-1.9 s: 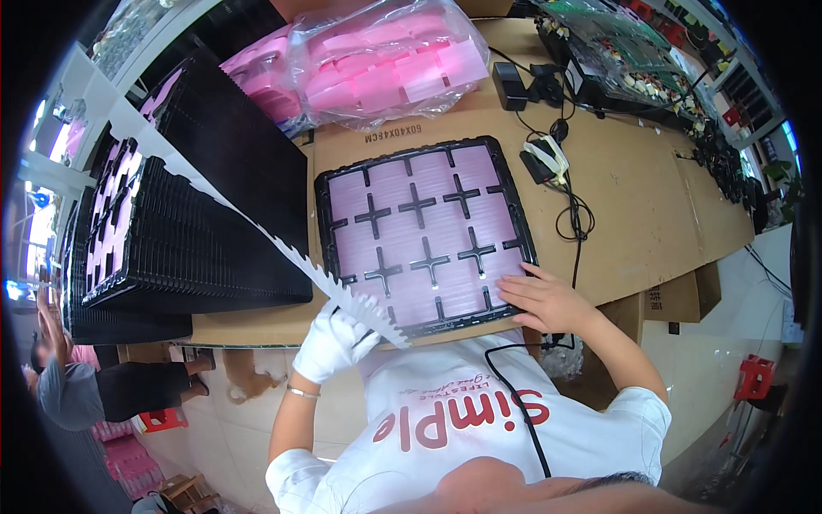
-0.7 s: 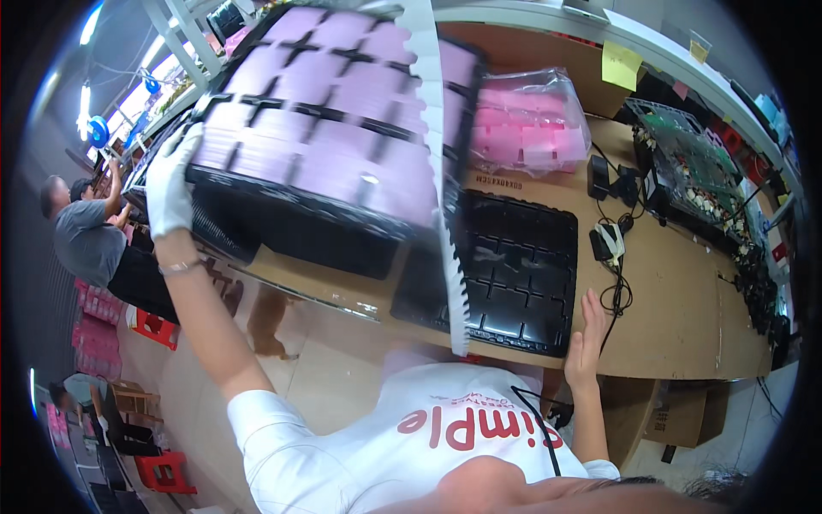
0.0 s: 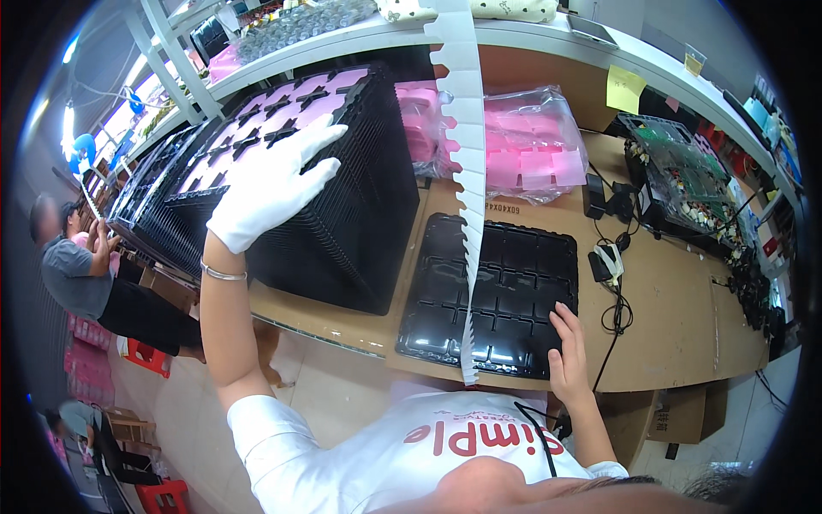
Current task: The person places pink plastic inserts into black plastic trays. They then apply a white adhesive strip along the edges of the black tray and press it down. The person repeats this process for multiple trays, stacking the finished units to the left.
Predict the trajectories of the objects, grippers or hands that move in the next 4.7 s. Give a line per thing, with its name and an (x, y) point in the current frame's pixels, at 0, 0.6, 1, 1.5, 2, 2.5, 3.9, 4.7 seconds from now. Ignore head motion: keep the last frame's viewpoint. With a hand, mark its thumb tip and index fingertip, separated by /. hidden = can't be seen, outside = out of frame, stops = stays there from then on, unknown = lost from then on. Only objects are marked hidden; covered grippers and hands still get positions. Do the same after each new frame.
long white strip of adhesive tabs: (473, 199) (464, 241) (465, 245) (384, 225) (450, 227) (447, 228) (439, 229) (441, 235)
left hand: (329, 171)/(338, 131) (477, 368)/(462, 340) (451, 335)/(451, 332) (439, 314)/(437, 316) (437, 313)/(434, 312) (436, 318)/(432, 316) (433, 313)/(429, 311) (456, 312)/(456, 311)
right hand: (551, 347)/(553, 316) (499, 350)/(497, 335) (462, 366)/(466, 363) (455, 348)/(457, 346) (453, 227)/(453, 226) (455, 229)/(456, 226) (466, 225)/(461, 223) (500, 313)/(501, 310)

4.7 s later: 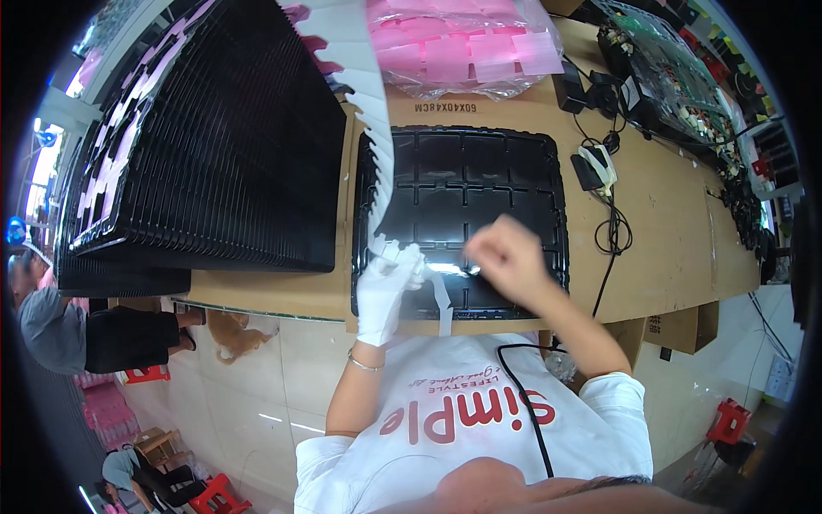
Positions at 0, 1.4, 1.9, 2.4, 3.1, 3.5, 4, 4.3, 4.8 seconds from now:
long white strip of adhesive tabs: (380, 154) (321, 159) (360, 161) (354, 180) (360, 173) (360, 173) (344, 169) (294, 197) (296, 214)
left hand: (415, 253)/(415, 249) (415, 257)/(413, 257) (403, 270)/(404, 270) (368, 292)/(369, 292) (365, 292)/(364, 295) (365, 291)/(364, 295) (399, 290)/(397, 284) (439, 276)/(436, 274) (455, 281)/(449, 274)
right hand: (471, 249)/(472, 245) (533, 158)/(538, 162) (426, 281)/(427, 278) (401, 318)/(400, 314) (391, 285)/(394, 278) (394, 291)/(396, 286) (410, 298)/(410, 294) (462, 304)/(463, 301) (545, 290)/(550, 284)

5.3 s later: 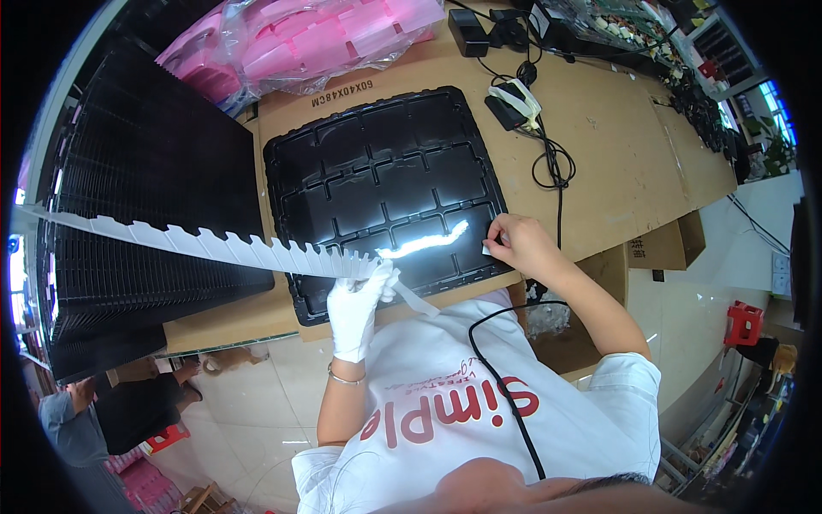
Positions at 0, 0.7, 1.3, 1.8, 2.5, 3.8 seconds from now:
pink slotted insert sheet: hidden hidden hidden (352, 21) (339, 32) (378, 190)
long white strip of adhesive tabs: (231, 249) (236, 240) (194, 354) (218, 193) stops
left hand: (386, 268)/(379, 260) (384, 267)/(379, 263) (388, 343)/(387, 337) (395, 344)/(389, 330) (272, 232)/(307, 215) (290, 263)/(297, 290)
right hand: (489, 241)/(497, 236) (490, 247)/(494, 240) (608, 303)/(617, 297) (443, 4)/(465, 3) (424, 34)/(402, 38) (485, 234)/(501, 242)

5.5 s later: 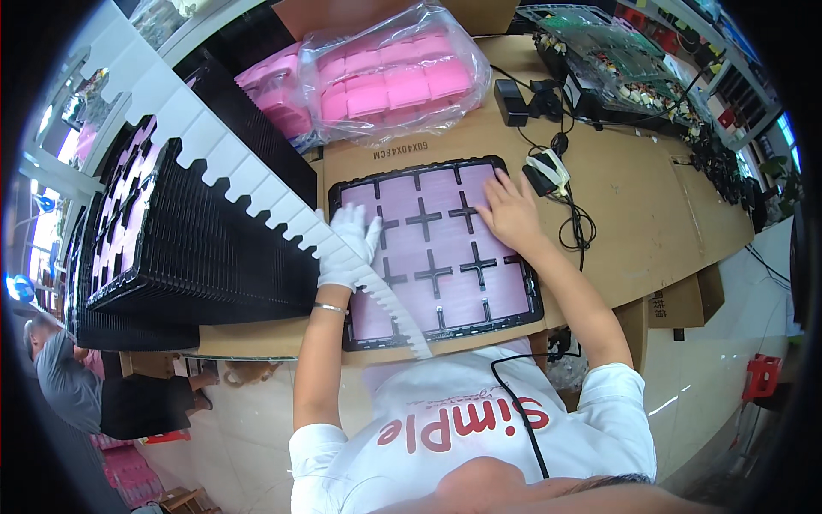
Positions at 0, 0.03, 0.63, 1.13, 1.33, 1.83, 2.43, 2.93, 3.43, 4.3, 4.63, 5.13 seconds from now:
black plastic tray: (432, 253) (432, 253) (432, 253) (432, 253) (432, 253) (432, 253) (432, 253) (433, 254) (287, 201) (115, 202) (124, 226) (124, 226)
black plastic tray: hidden hidden hidden hidden hidden hidden hidden hidden (421, 298) (421, 298) (418, 262) (427, 250)
pink slotted insert sheet: (429, 249) (428, 249) (432, 250) (432, 250) (432, 250) (432, 250) (432, 250) (433, 249) (287, 188) (115, 197) (121, 225) (121, 225)
left hand: (377, 221)/(364, 208) (372, 219)/(358, 208) (366, 259)/(363, 241) (368, 341)/(364, 328) (360, 333)/(350, 323) (344, 315)/(336, 313) (348, 318)/(339, 314) (345, 307)/(328, 302) (124, 297)/(96, 267) (178, 237)/(174, 196) (179, 231)/(174, 213) (379, 334)/(360, 304)
right hand: (476, 209)/(481, 186) (481, 205)/(488, 184) (502, 240)/(497, 226) (527, 324)/(522, 301) (533, 318)/(528, 295) (465, 287)/(462, 281) (460, 279)/(461, 276) (548, 286)/(546, 265) (575, 263)/(565, 235) (509, 278)/(508, 266) (521, 293)/(521, 285) (501, 296)/(504, 292)

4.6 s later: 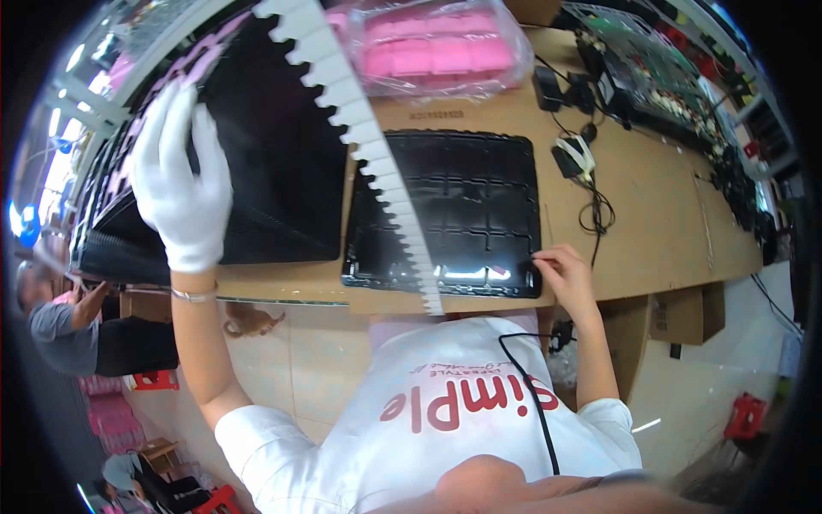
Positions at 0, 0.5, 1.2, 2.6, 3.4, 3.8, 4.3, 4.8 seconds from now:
black plastic tray: (444, 212) (451, 208) (458, 198) stops
long white strip of adhesive tabs: (372, 148) (372, 148) (395, 149) (285, 178) (307, 156) stops
left hand: (218, 136)/(219, 115) (390, 289)/(376, 256) (410, 296)/(409, 299) (380, 246)/(380, 253) (389, 249)/(390, 251) (388, 246)/(390, 251) (388, 246)/(391, 251) (372, 231)/(375, 229)
right hand: (536, 265)/(537, 258) (515, 266)/(519, 263) (454, 275)/(437, 275) (437, 259)/(440, 255) (394, 152)/(396, 148) (393, 152)/(397, 148) (393, 156)/(397, 154) (416, 232)/(414, 233)

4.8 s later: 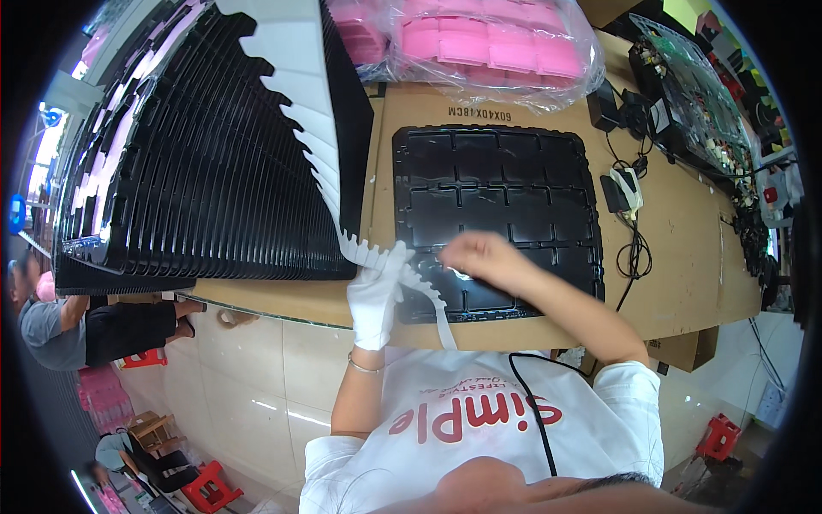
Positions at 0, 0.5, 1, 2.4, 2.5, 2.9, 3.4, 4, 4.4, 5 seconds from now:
long white strip of adhesive tabs: (324, 161) (329, 155) (295, 173) (270, 179) (272, 178) (355, 141) (321, 139) (334, 136) (265, 216) (285, 202)
left hand: (398, 253)/(400, 246) (395, 244)/(401, 244) (405, 246)/(406, 247) (414, 253)/(413, 255) (414, 251)/(413, 254) (421, 243)/(422, 247) (427, 243)/(426, 240) (434, 236)/(437, 238) (402, 310)/(406, 302) (404, 295)/(413, 299)
right hand: (450, 259)/(446, 257) (451, 294)/(450, 289) (477, 143)/(479, 143) (472, 151)/(477, 147) (471, 153)/(477, 151) (493, 207)/(485, 215) (474, 288)/(475, 284) (507, 232)/(496, 255) (471, 310)/(451, 298) (462, 309)/(440, 298)

